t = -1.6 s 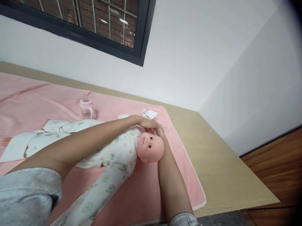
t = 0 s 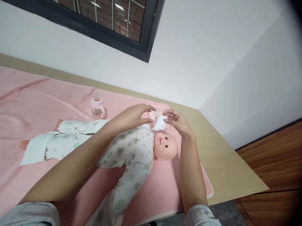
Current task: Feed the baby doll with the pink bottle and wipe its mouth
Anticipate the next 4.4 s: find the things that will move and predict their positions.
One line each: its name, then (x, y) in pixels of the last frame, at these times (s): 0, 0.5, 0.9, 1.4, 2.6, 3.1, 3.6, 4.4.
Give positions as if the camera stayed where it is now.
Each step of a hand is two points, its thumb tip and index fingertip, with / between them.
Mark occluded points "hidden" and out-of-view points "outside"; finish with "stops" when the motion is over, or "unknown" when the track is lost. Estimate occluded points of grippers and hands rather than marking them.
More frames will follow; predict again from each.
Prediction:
white wipe: (159, 123) (159, 127) (161, 125) (154, 136) (153, 142) (156, 135) (157, 135) (158, 139)
left hand: (153, 120)/(155, 111) (158, 130)/(157, 128) (164, 125)/(165, 125) (158, 134)/(155, 135) (153, 139)/(153, 140) (156, 135)/(158, 136) (156, 133)/(160, 134) (158, 136)/(162, 136)
right hand: (164, 121)/(163, 115) (166, 120)/(163, 111) (162, 118)/(163, 105) (164, 116)/(164, 113) (162, 123)/(161, 121) stops

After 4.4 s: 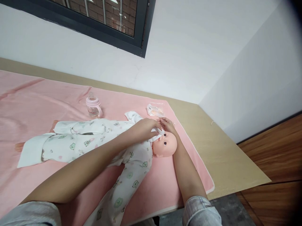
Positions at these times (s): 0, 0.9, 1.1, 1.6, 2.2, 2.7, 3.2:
left hand: (156, 133)/(160, 133) (154, 138)/(156, 139) (154, 138)/(154, 140) (150, 134)/(150, 137) (153, 130)/(158, 132) (155, 133)/(162, 136) (156, 129)/(161, 132)

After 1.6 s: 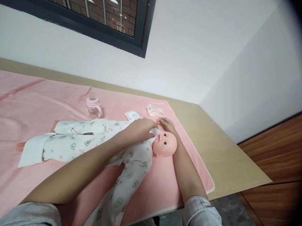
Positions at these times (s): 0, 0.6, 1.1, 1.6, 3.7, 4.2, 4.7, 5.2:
pink baby bottle: (94, 107) (94, 107) (94, 107) (94, 107) (94, 107) (94, 107) (94, 104) (142, 104)
white wipe: (154, 134) (157, 132) (158, 135) (157, 132) (157, 110) stops
clear bottle cap: hidden hidden hidden hidden (171, 119) (172, 124) (173, 124) (181, 98)
left hand: (150, 134)/(150, 137) (153, 130)/(158, 132) (155, 133)/(162, 136) (156, 129)/(161, 132) unknown
right hand: (161, 117)/(160, 116) (160, 120)/(159, 119) (159, 120)/(160, 119) (160, 120)/(160, 118) (172, 112)/(171, 110) (169, 125)/(175, 119) (170, 125)/(177, 120) (177, 102)/(188, 88)

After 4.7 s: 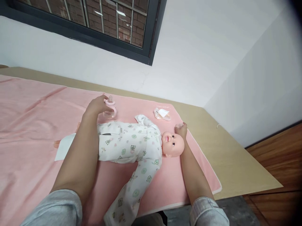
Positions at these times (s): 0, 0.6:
pink baby bottle: (110, 108) (154, 108)
clear bottle cap: (179, 126) (189, 103)
left hand: (116, 109)/(111, 102) (153, 115)/(154, 95)
right hand: (176, 127)/(183, 123) (185, 107)/(194, 94)

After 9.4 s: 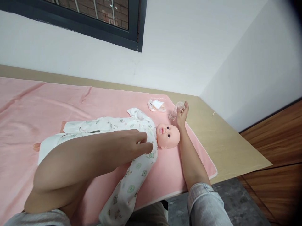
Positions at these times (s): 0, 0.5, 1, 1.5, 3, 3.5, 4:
pink baby bottle: (175, 114) (175, 114) (180, 99) (156, 101) (103, 104) (100, 107) (100, 107)
clear bottle cap: (180, 106) (180, 107) (189, 91) (172, 87) (175, 116) stops
right hand: (179, 107)/(186, 102) (175, 111)/(184, 102) (178, 98)/(196, 86) (155, 105)/(180, 75) (173, 118)/(178, 111) (174, 114)/(180, 112) (176, 113)/(180, 111)

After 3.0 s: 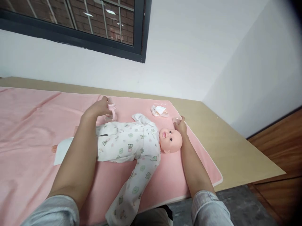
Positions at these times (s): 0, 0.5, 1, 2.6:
baby doll in white patterned pajamas: (131, 141) (131, 141) (131, 141) (138, 149)
left hand: (116, 110)/(109, 103) (108, 117)/(105, 106) (110, 107)/(101, 86) (176, 125)/(176, 131)
right hand: (175, 122)/(181, 116) (177, 119)/(183, 116) (179, 118)/(182, 116) (159, 130)/(167, 132)

